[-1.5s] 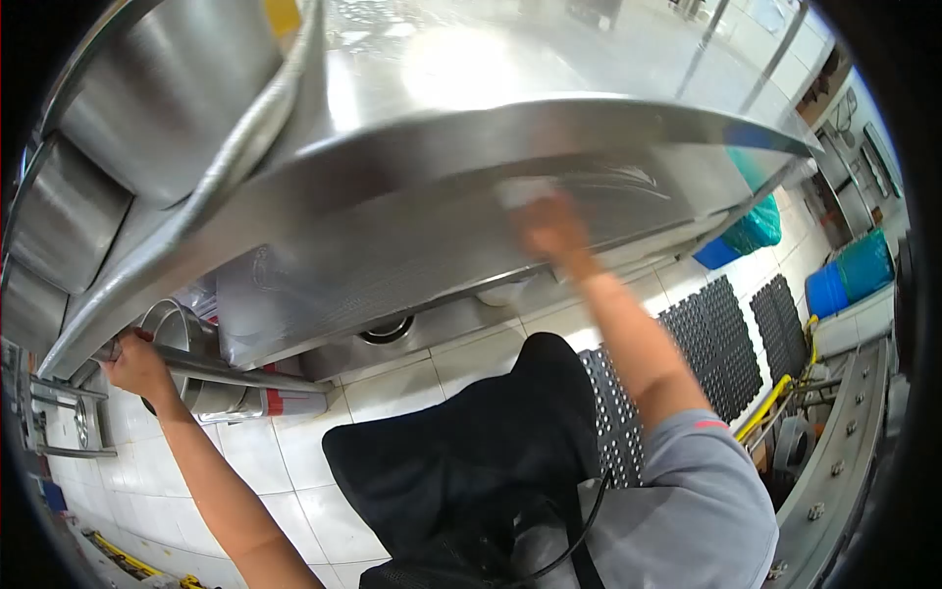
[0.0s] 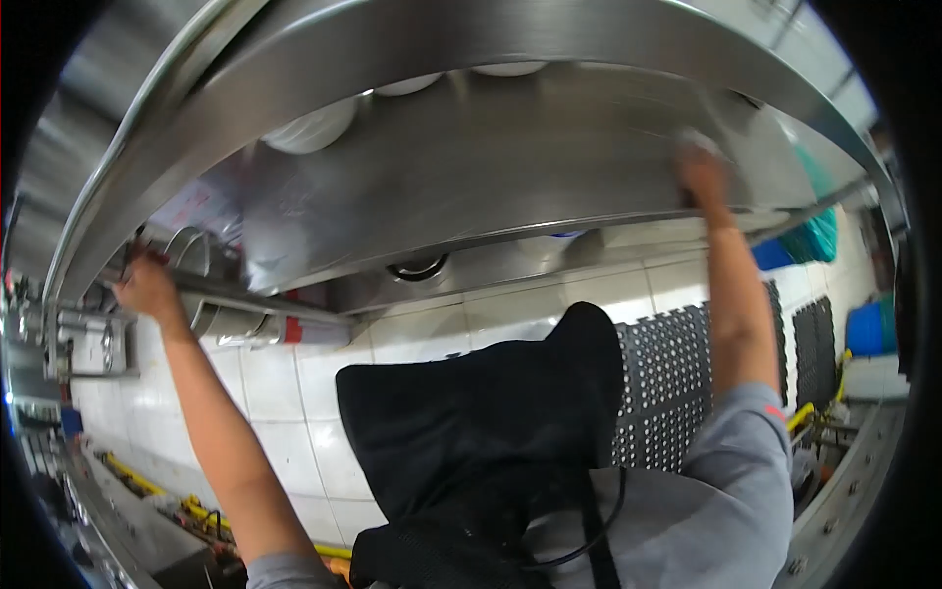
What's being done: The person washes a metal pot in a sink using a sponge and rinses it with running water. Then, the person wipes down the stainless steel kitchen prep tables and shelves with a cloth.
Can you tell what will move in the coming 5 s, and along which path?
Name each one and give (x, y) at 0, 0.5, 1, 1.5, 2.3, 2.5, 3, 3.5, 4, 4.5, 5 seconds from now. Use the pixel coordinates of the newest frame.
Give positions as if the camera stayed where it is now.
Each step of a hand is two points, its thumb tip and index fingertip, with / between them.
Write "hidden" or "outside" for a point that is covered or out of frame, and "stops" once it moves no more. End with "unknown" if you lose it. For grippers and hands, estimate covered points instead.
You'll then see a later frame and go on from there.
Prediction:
green scouring sponge: (696, 146) (552, 165) (644, 204) (679, 147) (626, 277) (595, 335) (857, 489) hidden hidden hidden hidden
left hand: (138, 241)/(140, 241) (137, 246)/(142, 247) (130, 249)/(133, 244) (132, 251)/(148, 254) (171, 254)/(164, 254) (198, 295)/(186, 278) (419, 490)/(392, 457) (822, 289)/(794, 271) unknown
right hand: (674, 152)/(676, 135) (546, 197)/(544, 180) (622, 211)/(651, 185) (667, 153)/(669, 134) (560, 209)/(565, 210) (610, 344)/(585, 318) unknown

